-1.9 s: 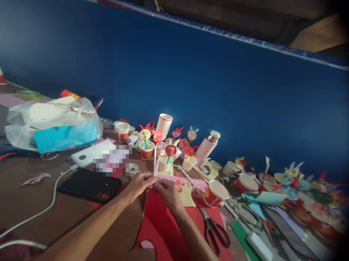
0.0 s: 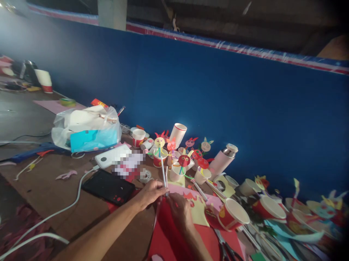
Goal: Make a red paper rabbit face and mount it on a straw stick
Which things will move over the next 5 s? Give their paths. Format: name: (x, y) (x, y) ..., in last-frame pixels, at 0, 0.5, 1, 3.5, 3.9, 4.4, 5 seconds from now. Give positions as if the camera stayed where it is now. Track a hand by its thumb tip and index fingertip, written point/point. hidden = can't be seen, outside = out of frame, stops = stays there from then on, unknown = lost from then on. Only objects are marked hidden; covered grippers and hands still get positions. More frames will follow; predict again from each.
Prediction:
pair of white plastic straws: (165, 175) (158, 168) (154, 165) stops
white paper cup with round red rabbit face: (177, 172) (177, 172) (179, 173) (163, 170) stops
left hand: (171, 188)/(167, 196) (167, 180)/(164, 188) (165, 176)/(162, 185) (163, 174)/(160, 183) (162, 174)/(161, 182) (162, 175)/(161, 183) (164, 176)/(162, 184)
right hand: (169, 197)/(165, 200) (174, 191)/(170, 191) (182, 177)/(180, 180) (186, 165)/(191, 168) (186, 166)/(191, 166) (185, 169)/(188, 170) (175, 178)/(171, 182)

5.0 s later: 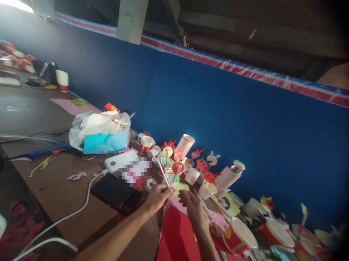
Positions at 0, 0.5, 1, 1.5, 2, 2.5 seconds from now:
pair of white plastic straws: (165, 175) (169, 182) (172, 185) (176, 188) (190, 192) (190, 193)
left hand: (175, 188)/(171, 196) (176, 195)/(173, 203) (178, 199)/(174, 208) (180, 204)/(173, 212) (178, 194)/(174, 206) (148, 139)/(145, 134)
right hand: (185, 190)/(179, 194) (175, 199)/(171, 207) (177, 205)/(172, 210) (176, 209)/(175, 222) (185, 211)/(182, 220) (187, 212)/(183, 219)

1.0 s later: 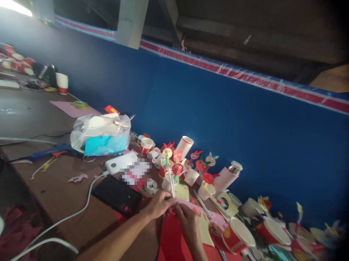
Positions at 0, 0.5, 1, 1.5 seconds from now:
pair of white plastic straws: (172, 186) (176, 188) (190, 192) (190, 193)
left hand: (178, 199)/(174, 208) (180, 204)/(173, 212) (179, 193)/(175, 206) (148, 141)/(145, 136)
right hand: (177, 205)/(172, 210) (176, 209)/(175, 222) (185, 211)/(182, 220) (187, 211)/(183, 219)

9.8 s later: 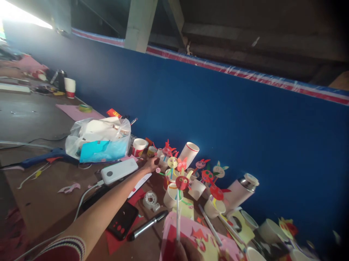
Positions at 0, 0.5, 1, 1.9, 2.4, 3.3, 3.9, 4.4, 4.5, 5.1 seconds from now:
pair of white plastic straws: hidden hidden hidden (200, 218) (203, 219) (194, 212) (192, 208) (191, 209) (190, 207) (189, 210)

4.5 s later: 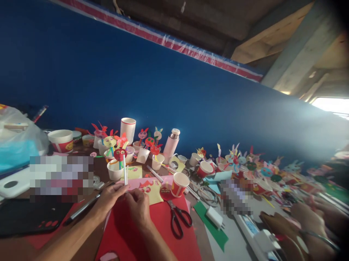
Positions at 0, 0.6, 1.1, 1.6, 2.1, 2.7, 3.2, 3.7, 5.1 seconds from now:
pair of white plastic straws: (126, 172) (123, 174) (123, 174) (99, 164) (10, 106) outside outside (20, 89) (38, 94)
right hand: (128, 195)/(123, 198) (126, 195)/(122, 201) (124, 196)/(121, 203) (136, 186)/(132, 194) (122, 205)/(120, 203) (122, 212)/(123, 200) (129, 180)/(127, 181) (142, 169)/(140, 171) (140, 158)/(142, 149)

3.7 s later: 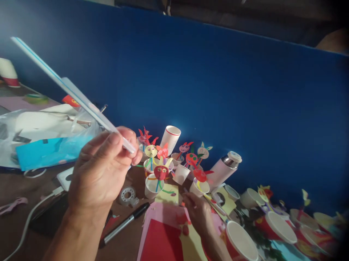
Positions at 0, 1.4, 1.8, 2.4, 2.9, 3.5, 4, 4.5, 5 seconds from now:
pair of white plastic straws: (77, 99) (100, 103) (108, 104) (104, 106) (105, 107) (106, 108) (102, 107) (84, 102) (90, 103)
left hand: (119, 138)/(130, 139) (129, 139)/(137, 143) (132, 140)/(138, 142) (130, 140)/(138, 140) (132, 138)/(140, 140) (130, 139)/(138, 140) (129, 137)/(137, 138) (116, 133)/(127, 137) (120, 135)/(130, 138)
right hand: (185, 198)/(180, 199) (180, 177)/(183, 165) (185, 178)/(182, 171) (188, 172)/(184, 169) (187, 176)/(183, 176) (188, 182)/(185, 180) (186, 182)/(182, 179) (187, 185)/(184, 182) (180, 198)/(173, 196)

